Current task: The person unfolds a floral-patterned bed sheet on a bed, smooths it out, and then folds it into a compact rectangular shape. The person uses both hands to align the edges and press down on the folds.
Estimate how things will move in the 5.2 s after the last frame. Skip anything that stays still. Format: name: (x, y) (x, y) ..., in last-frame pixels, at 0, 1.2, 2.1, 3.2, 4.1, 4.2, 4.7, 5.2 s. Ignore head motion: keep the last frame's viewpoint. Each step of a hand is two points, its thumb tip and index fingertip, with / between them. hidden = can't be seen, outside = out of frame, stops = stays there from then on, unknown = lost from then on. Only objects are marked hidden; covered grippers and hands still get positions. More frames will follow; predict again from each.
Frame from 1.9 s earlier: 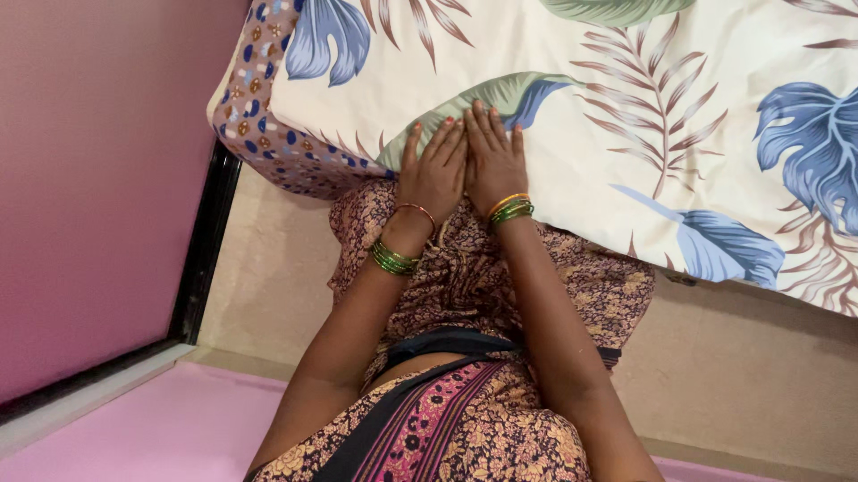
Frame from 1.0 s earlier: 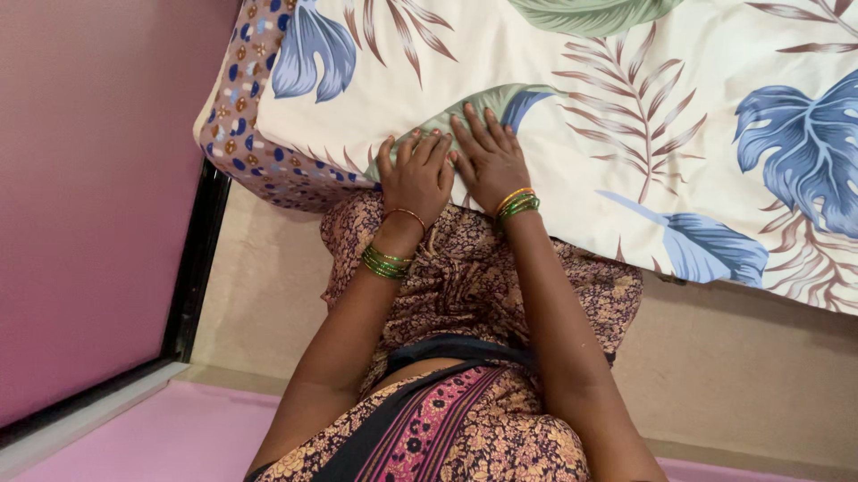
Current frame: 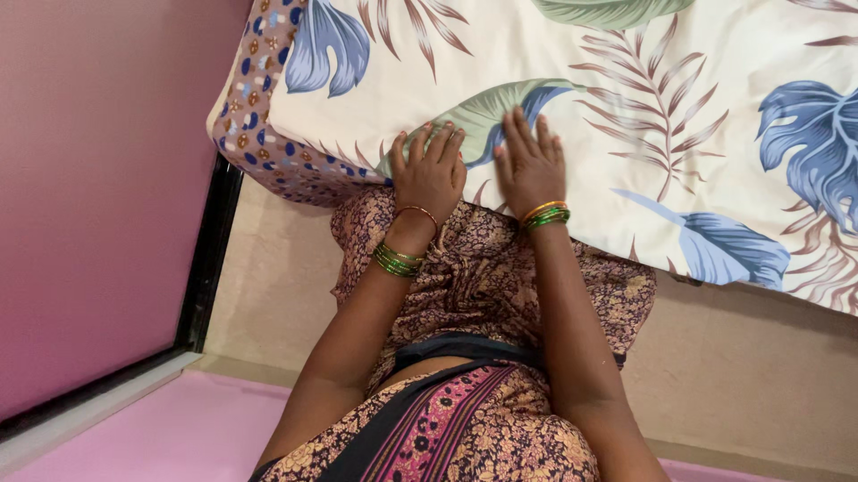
cream floral leaf-print bed sheet: (603, 94) (605, 91) (584, 97) (577, 101) stops
left hand: (459, 158)/(460, 132) (441, 196)/(448, 133) (300, 112)/(319, 110) (556, 154)/(560, 121) (567, 161)/(574, 117) stops
right hand: (502, 146)/(512, 112) (482, 211)/(490, 164) (462, 205)/(462, 166) (568, 157)/(587, 126) (664, 178)/(669, 160) (665, 176)/(673, 158) (668, 173)/(675, 153) (665, 171)/(674, 148)

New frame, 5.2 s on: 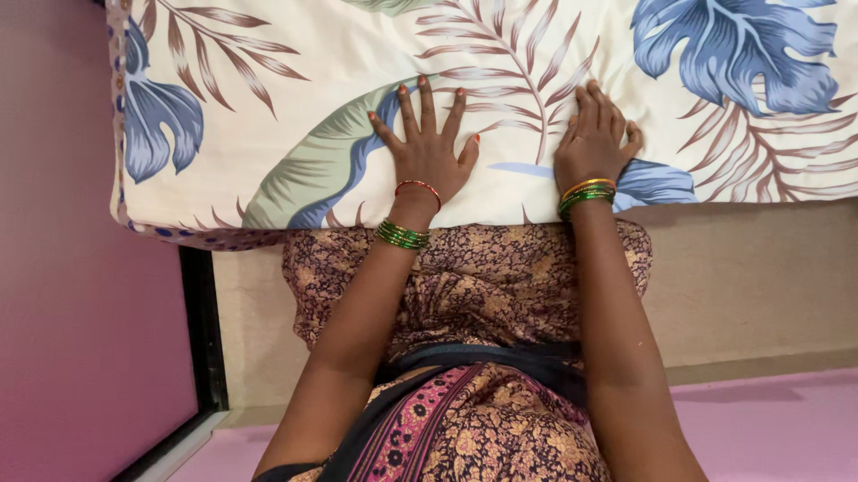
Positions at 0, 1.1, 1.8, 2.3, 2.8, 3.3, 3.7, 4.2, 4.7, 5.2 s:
left hand: (473, 139)/(461, 89) (475, 65)/(469, 9) outside outside outside outside outside outside (492, 30)/outside (481, 71)/(466, 23)
right hand: (577, 119)/(581, 90) (488, 17)/outside outside outside outside outside outside outside (518, 5)/outside (578, 4)/outside

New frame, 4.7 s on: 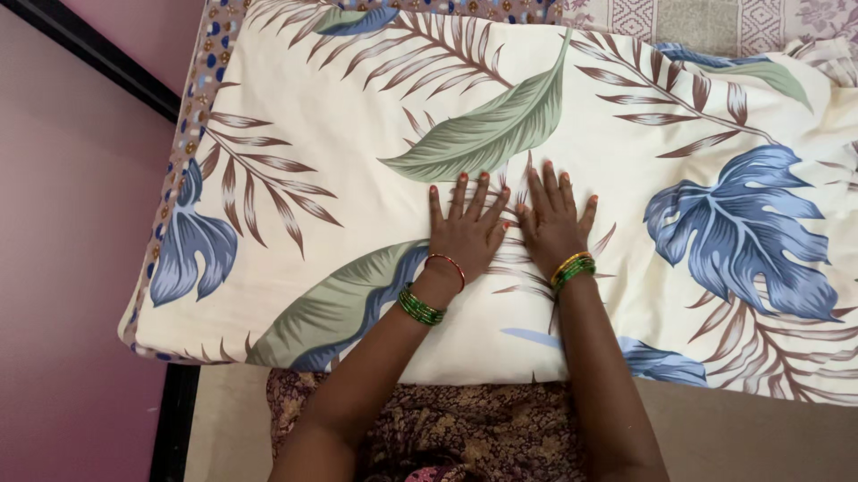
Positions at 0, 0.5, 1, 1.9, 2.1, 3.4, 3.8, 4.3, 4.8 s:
cream floral leaf-print bed sheet: (516, 198) (516, 198) (516, 198) (516, 198) (516, 198) (505, 220) (507, 218) (540, 219) (540, 219)
left hand: (503, 227)/(504, 189) (491, 263)/(480, 221) (488, 286)/(481, 243) (560, 306)/(567, 271) (561, 303)/(570, 269) (614, 311)/(611, 270) (615, 308)/(613, 268) (635, 277)/(637, 235) (625, 218)/(630, 188)
right hand: (527, 206)/(543, 171) (580, 213)/(597, 186) (581, 290)/(600, 258) (601, 294)/(622, 259) (693, 294)/(728, 269) (767, 276)/(793, 283) (823, 285)/(831, 288) (638, 259)/(642, 227) (684, 205)/(703, 177)

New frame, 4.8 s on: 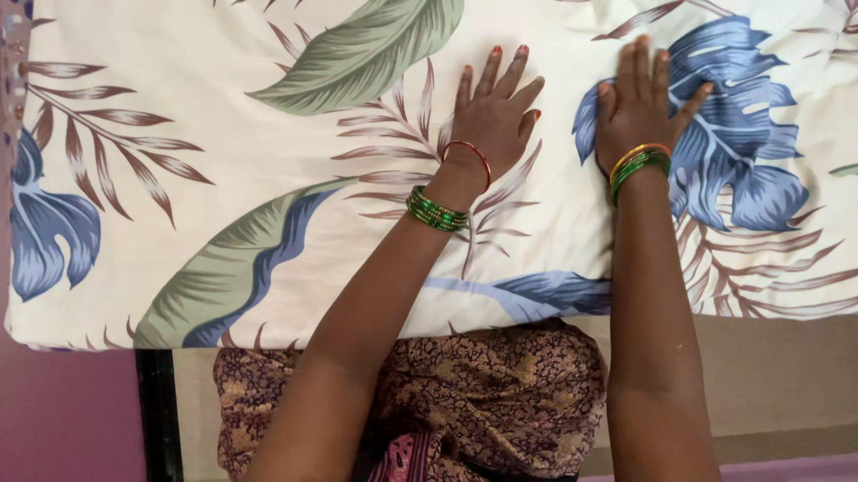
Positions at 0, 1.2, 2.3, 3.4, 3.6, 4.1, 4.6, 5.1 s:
left hand: (533, 117)/(536, 79) (547, 108)/(554, 55) (544, 122)/(546, 77) (425, 219)/(420, 176) (424, 249)/(423, 209) (367, 287)/(361, 246) (344, 290)/(333, 251) (294, 292)/(282, 248)
right hand: (597, 90)/(621, 51) outside (568, 144)/(584, 102) (441, 234)/(453, 189) (438, 235)/(448, 192) (449, 239)/(452, 200) (383, 283)/(408, 226) (363, 347)/(348, 269)

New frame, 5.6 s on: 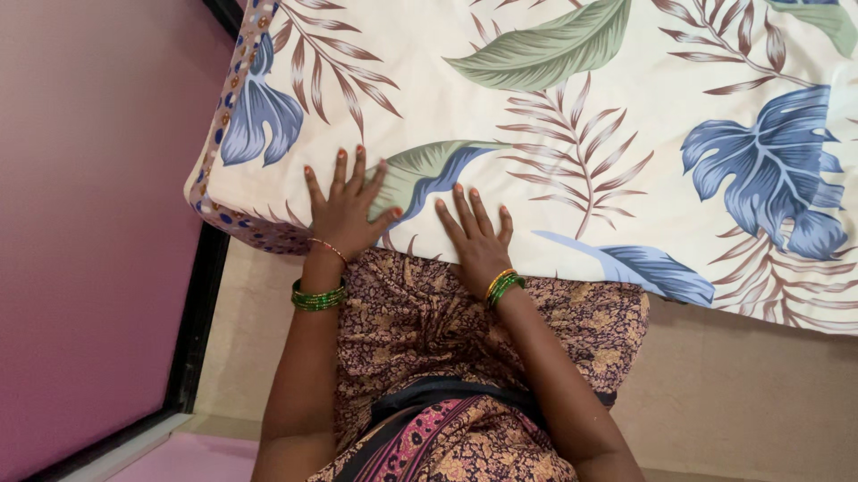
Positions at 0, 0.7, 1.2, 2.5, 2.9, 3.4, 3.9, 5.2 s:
cream floral leaf-print bed sheet: (579, 123) (584, 127) (582, 126) (579, 80) (586, 79) (586, 79) (581, 112) (560, 89)
left hand: (405, 212)/(388, 158) (367, 216)/(389, 201) (310, 170)/(317, 155) (310, 32)/(312, 12) (407, 130)/(383, 65) (427, 136)/(468, 102) (371, 163)/(408, 136) (303, 43)/(267, 32)
right hand: (453, 270)/(437, 203) (428, 266)/(425, 224) (509, 253)/(496, 235) (689, 112)/(696, 107) (585, 139)/(609, 99) (501, 164)/(506, 115) (562, 205)/(527, 186) (576, 74)/(582, 67)

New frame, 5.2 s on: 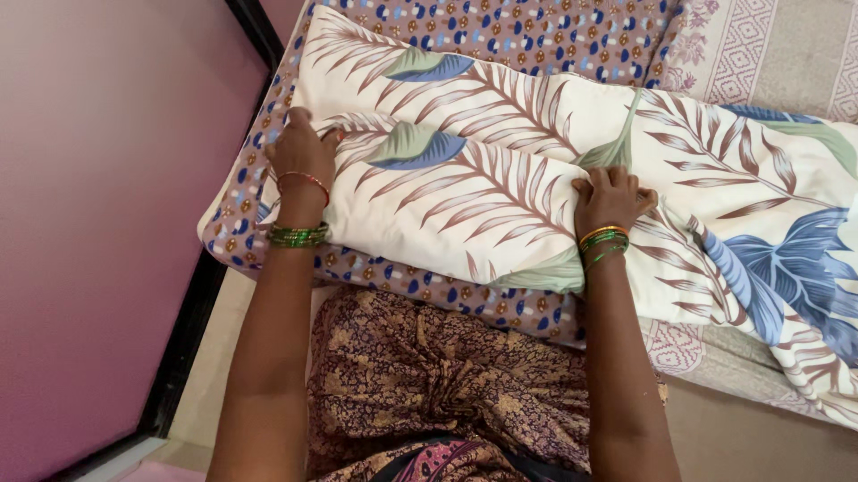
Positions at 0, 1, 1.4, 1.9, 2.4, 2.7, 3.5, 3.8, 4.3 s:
cream floral leaf-print bed sheet: (570, 190) (560, 157) (571, 164) (571, 164) (571, 164) (572, 167) (567, 192) stops
left hand: (338, 137)/(308, 127) (332, 65)/(296, 49) (456, 124)/(450, 89) (415, 97)/(400, 63) (333, 146)/(292, 123) (314, 173)/(265, 160) (380, 205)/(365, 167) (411, 190)/(395, 154) (380, 182)/(355, 146)
right hand: (585, 178)/(590, 173) (512, 119)/(526, 80) (461, 147)/(467, 108) (529, 111)/(552, 81) (511, 200)/(524, 165) (492, 252)/(503, 205) (466, 243)/(464, 212) (460, 212)/(465, 178) (422, 189)/(433, 151)

